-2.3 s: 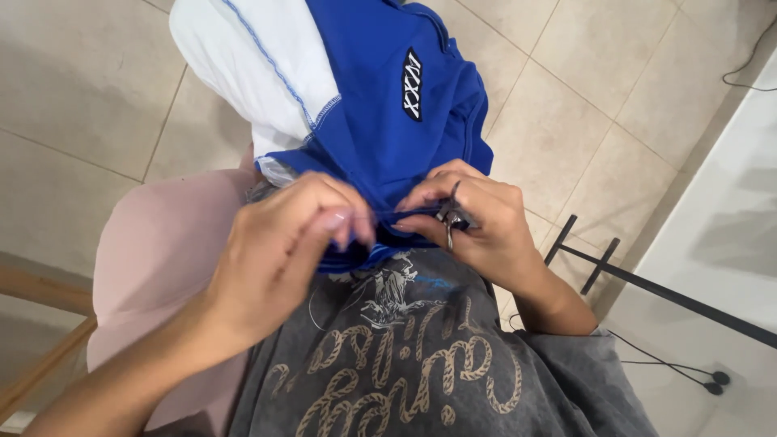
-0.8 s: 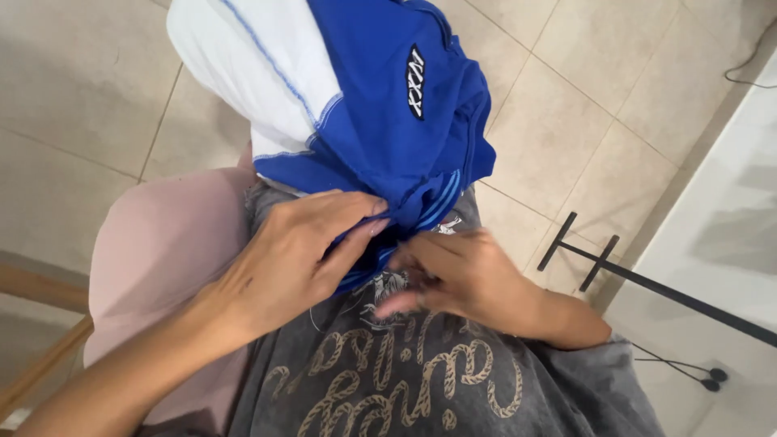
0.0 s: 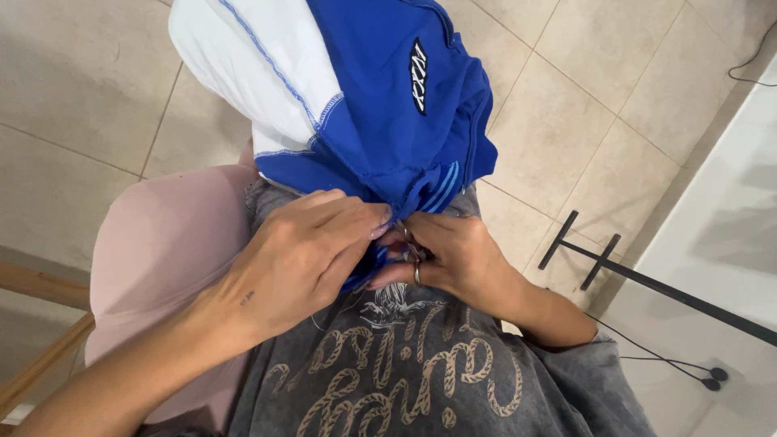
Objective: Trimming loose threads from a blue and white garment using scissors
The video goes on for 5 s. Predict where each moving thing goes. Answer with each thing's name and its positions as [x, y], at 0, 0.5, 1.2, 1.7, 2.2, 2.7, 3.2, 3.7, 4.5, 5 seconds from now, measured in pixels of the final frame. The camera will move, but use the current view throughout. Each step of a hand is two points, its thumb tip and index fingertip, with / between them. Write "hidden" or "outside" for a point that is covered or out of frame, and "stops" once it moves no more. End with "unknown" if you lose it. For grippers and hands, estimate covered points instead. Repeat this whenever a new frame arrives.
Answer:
small metal scissors: [413, 249] [417, 251] [468, 204] [433, 227] [407, 245] [409, 245] [449, 210] [460, 199] [401, 238] [405, 239]
left hand: [370, 229]/[386, 223] [372, 229]/[388, 234] [369, 221]/[378, 210] [375, 215]/[383, 208] [371, 218]/[379, 210] [373, 221]/[382, 215] [375, 220]/[384, 216] [371, 212]/[375, 199] [359, 208]/[372, 199] [353, 202]/[375, 201]
right hand: [380, 291]/[383, 242] [388, 301]/[393, 275] [413, 214]/[415, 200] [393, 313]/[410, 268] [376, 285]/[402, 252] [377, 286]/[402, 264] [394, 222]/[401, 207] [399, 202]/[407, 198] [372, 279]/[399, 250] [371, 288]/[391, 285]

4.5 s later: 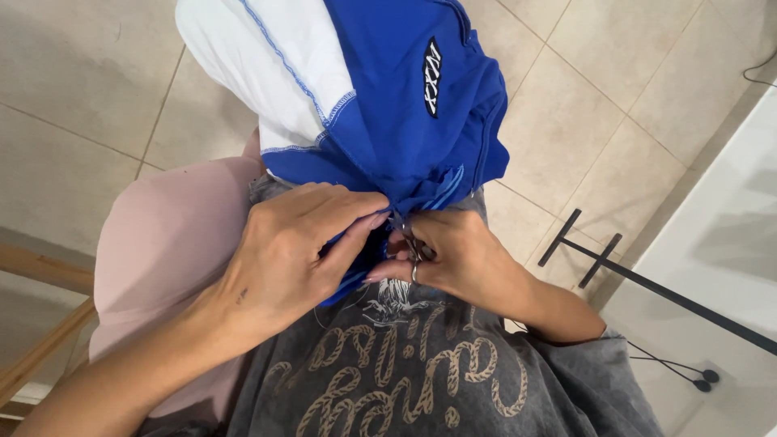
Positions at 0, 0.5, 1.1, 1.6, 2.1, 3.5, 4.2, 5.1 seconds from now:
small metal scissors: [410, 243] [415, 246] [426, 246] [471, 205] [465, 198] [409, 237] [468, 186] [396, 232]
left hand: [371, 215]/[384, 205] [366, 210]/[388, 208] [378, 213]/[394, 213] [366, 217]/[378, 210] [380, 214]/[381, 201] [369, 210]/[382, 209] [355, 203]/[363, 199] [358, 201]/[372, 186]
right hand: [379, 283]/[408, 255] [380, 294]/[399, 292] [390, 291]/[402, 291] [408, 205]/[416, 203] [405, 210]/[405, 201] [375, 278]/[390, 284] [410, 181]/[415, 173] [360, 279]/[388, 247]

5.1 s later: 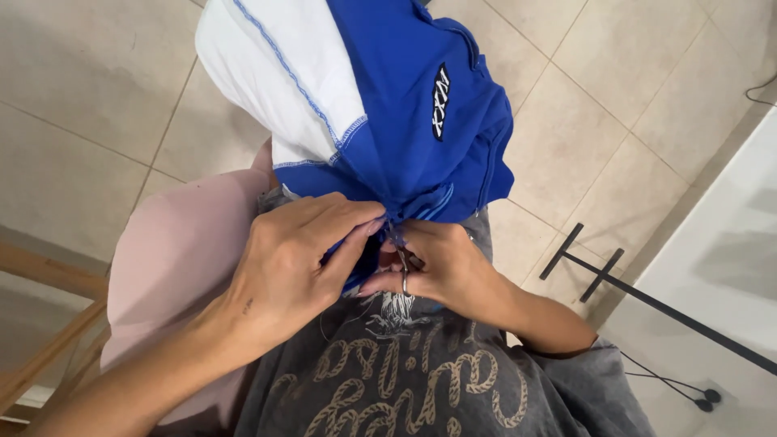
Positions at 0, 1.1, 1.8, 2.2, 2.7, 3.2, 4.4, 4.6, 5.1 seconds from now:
blue and white garment: [367, 124] [370, 127] [360, 124] [355, 120] [349, 122] [354, 122] [368, 125] [365, 125] [357, 127]
small metal scissors: [402, 252] [457, 212] [443, 178] [413, 263] [409, 256] [406, 252] [473, 225] [444, 209] [445, 190]
left hand: [367, 224]/[381, 210] [366, 218]/[378, 216] [374, 210]/[379, 206] [369, 209]/[373, 210] [366, 213]/[371, 215] [366, 212]/[374, 213] [377, 221]/[385, 218] [374, 215]/[380, 213] [371, 218]/[371, 206]
right hand: [366, 298]/[393, 267] [402, 212]/[416, 199] [392, 182]/[395, 178] [386, 315]/[381, 276] [378, 301]/[381, 268] [374, 292]/[388, 262] [415, 240]/[433, 214] [391, 220]/[395, 199] [394, 199]/[393, 200]

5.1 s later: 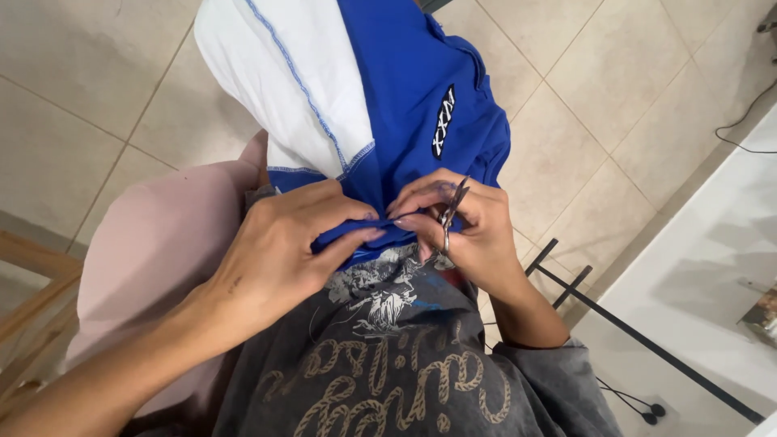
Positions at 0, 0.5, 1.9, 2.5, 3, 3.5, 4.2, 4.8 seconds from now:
blue and white garment: [370, 141] [371, 139] [381, 142] [380, 143] [423, 166] [357, 128] [391, 132] [389, 153]
small metal scissors: [450, 212] [395, 269] [460, 273] [482, 248] [464, 341] [512, 258] [512, 229] [490, 220]
left hand: [376, 233]/[375, 220] [369, 227]/[375, 224] [377, 246]/[387, 238] [327, 205]/[347, 212] [242, 14]/outside outside [414, 235]/[400, 235] [414, 241]/[417, 235]
right hand: [400, 217]/[398, 216] [361, 311]/[381, 274] [408, 297]/[421, 268] [440, 238]/[437, 233] [420, 405]/[400, 382] [472, 265]/[481, 254] [452, 220]/[454, 217] [431, 216]/[444, 198]

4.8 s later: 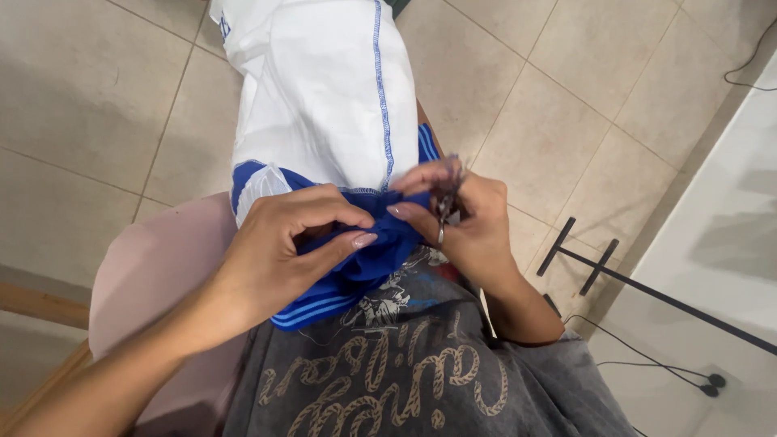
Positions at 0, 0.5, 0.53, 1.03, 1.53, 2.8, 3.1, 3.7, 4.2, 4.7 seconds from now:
small metal scissors: [446, 204] [404, 265] [403, 264] [406, 260] [406, 252] [408, 291] [399, 258] [403, 252] [408, 255] [454, 222]
left hand: [372, 235]/[376, 229] [372, 233]/[380, 222] [372, 233]/[380, 222] [372, 235]/[378, 226] [371, 239]/[382, 232] [376, 219]/[380, 210] [365, 220]/[376, 208] [370, 225]/[380, 212] stops
right hand: [390, 209]/[399, 190] [377, 317]/[376, 256] [377, 316]/[376, 255] [376, 300]/[391, 258] [376, 282]/[398, 275] [384, 334]/[384, 289] [366, 294]/[375, 254] [371, 288]/[390, 254] [375, 282]/[387, 268] [397, 229]/[412, 191]

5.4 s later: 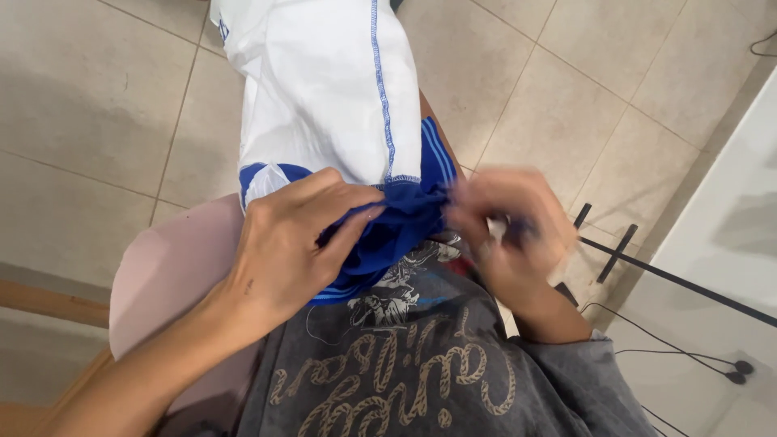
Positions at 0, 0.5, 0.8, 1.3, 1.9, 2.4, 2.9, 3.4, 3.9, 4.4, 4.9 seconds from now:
small metal scissors: [504, 231] [399, 248] [402, 246] [412, 240] [408, 249] [408, 243] [407, 251] [415, 244] [476, 206] [474, 207] [398, 243]
right hand: [433, 225]/[442, 222] [365, 277]/[382, 249] [367, 275]/[386, 245] [374, 270]/[393, 260] [375, 284]/[399, 265] [375, 272]/[392, 266] [376, 300]/[384, 274] [380, 279]/[395, 274] [415, 194]/[434, 186] [427, 192]/[440, 185] [361, 272]/[379, 248]

